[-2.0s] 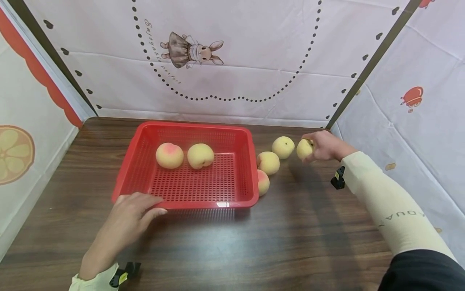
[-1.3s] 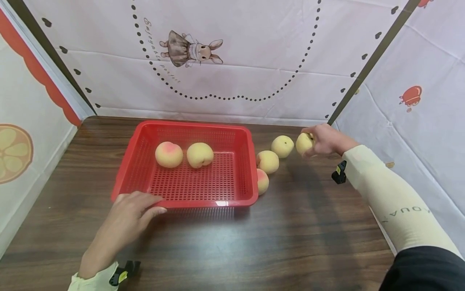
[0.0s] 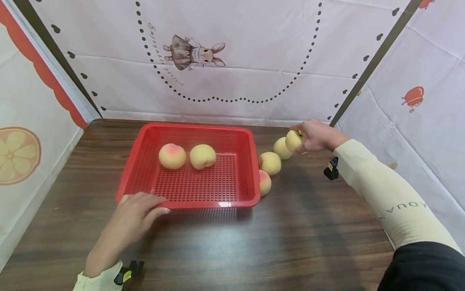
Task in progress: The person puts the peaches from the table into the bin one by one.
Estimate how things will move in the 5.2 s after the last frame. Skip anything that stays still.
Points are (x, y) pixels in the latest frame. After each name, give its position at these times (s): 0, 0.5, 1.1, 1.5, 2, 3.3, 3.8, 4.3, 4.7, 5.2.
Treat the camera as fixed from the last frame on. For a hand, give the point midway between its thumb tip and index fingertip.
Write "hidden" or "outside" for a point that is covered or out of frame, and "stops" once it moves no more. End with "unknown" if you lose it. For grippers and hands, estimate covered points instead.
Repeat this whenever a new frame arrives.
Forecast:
yellow peach: (294, 141) (285, 139) (278, 138) (273, 138) (262, 136) (236, 137) (232, 137) (228, 137) (228, 139) (227, 143)
right hand: (281, 146) (272, 143) (264, 142) (258, 141) (249, 144) (224, 141) (221, 146) (216, 143) (217, 146) (219, 150)

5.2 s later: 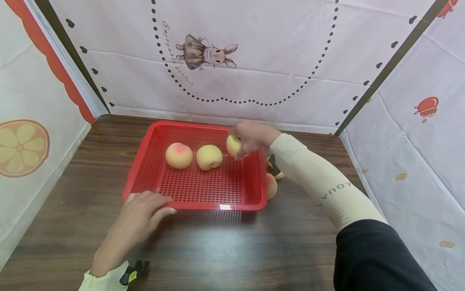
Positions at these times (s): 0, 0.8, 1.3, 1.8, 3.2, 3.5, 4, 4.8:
yellow peach: (235, 145) (234, 148) (234, 149) (233, 150) (231, 153) (231, 154) (231, 157) (231, 158)
right hand: (227, 152) (225, 155) (225, 156) (225, 157) (221, 159) (220, 161) stops

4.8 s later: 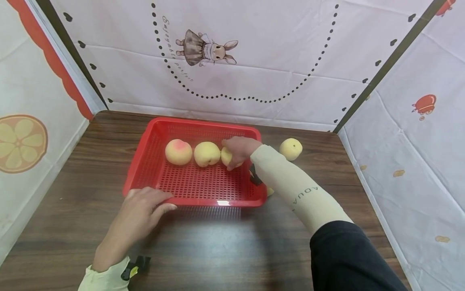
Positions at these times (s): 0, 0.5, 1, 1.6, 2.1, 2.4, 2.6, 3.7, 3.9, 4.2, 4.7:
right hand: (217, 159) (216, 159) (216, 157) (218, 156) (219, 154) (220, 153) (220, 152) (234, 147) (242, 146) (256, 148) (264, 153)

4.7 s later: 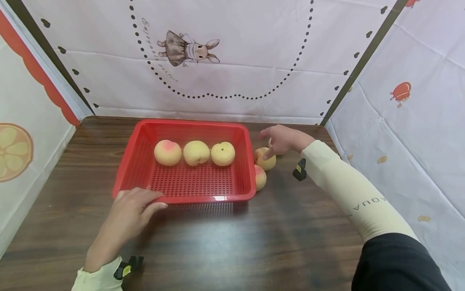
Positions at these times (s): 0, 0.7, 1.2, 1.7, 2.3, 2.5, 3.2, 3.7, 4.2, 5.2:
yellow peach with pink blush: (259, 178) (259, 178) (259, 178) (258, 180) (257, 183) (256, 183) (259, 183) (261, 181) (266, 178) (275, 172)
right hand: (252, 149) (246, 172) (242, 177) (239, 182) (234, 185) (235, 185) (243, 185) (247, 184) (255, 183) (265, 177)

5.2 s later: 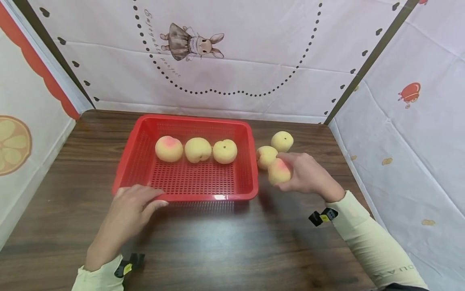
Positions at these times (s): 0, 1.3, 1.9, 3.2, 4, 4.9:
yellow peach with pink blush: (280, 172) (281, 159) (274, 156) (258, 151) (252, 148) (245, 148)
right hand: (268, 176) (267, 163) (262, 160) (245, 154) (238, 149) (231, 151)

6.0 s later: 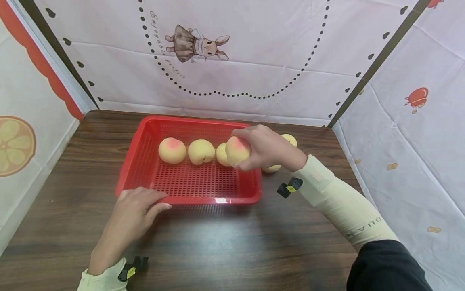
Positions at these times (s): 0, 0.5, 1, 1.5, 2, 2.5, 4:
yellow peach with pink blush: (238, 151) (232, 151) (227, 151) (219, 152) (211, 153) (205, 153) (181, 155)
right hand: (226, 155) (221, 156) (216, 156) (210, 157) (203, 158) (197, 157) (167, 158)

